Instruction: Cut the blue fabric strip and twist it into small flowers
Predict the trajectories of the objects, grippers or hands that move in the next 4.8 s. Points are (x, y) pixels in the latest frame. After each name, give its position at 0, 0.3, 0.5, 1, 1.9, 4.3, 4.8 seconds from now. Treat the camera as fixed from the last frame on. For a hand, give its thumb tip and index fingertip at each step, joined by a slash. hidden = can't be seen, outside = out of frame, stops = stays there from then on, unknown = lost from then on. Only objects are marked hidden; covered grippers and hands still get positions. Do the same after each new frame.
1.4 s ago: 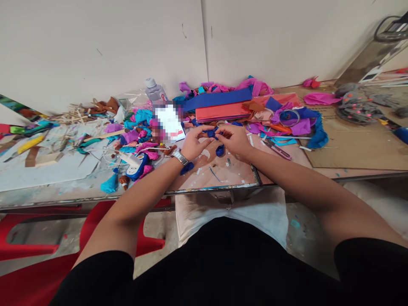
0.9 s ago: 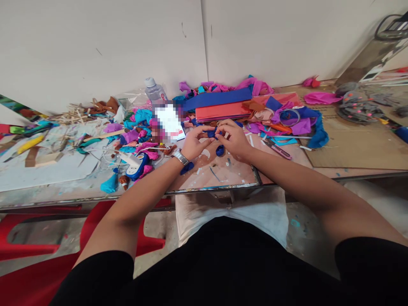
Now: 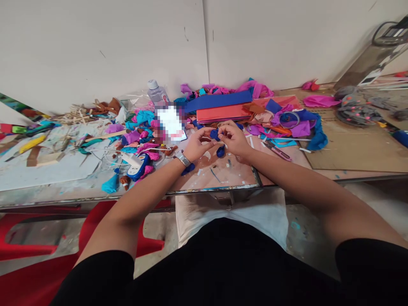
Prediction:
small twisted blue fabric petal: (215, 133) (216, 129) (221, 124) (224, 120) (208, 123) hidden hidden
left hand: (218, 143)/(215, 131) (216, 142)/(214, 131) (214, 140)/(212, 129) (210, 137)/(210, 128) (207, 138)/(208, 138) unknown
right hand: (217, 136)/(218, 136) (218, 130)/(221, 132) (223, 125)/(226, 127) (224, 121)/(230, 123) (210, 125)/(213, 125) (186, 173)/(183, 168) (218, 128)/(218, 121)

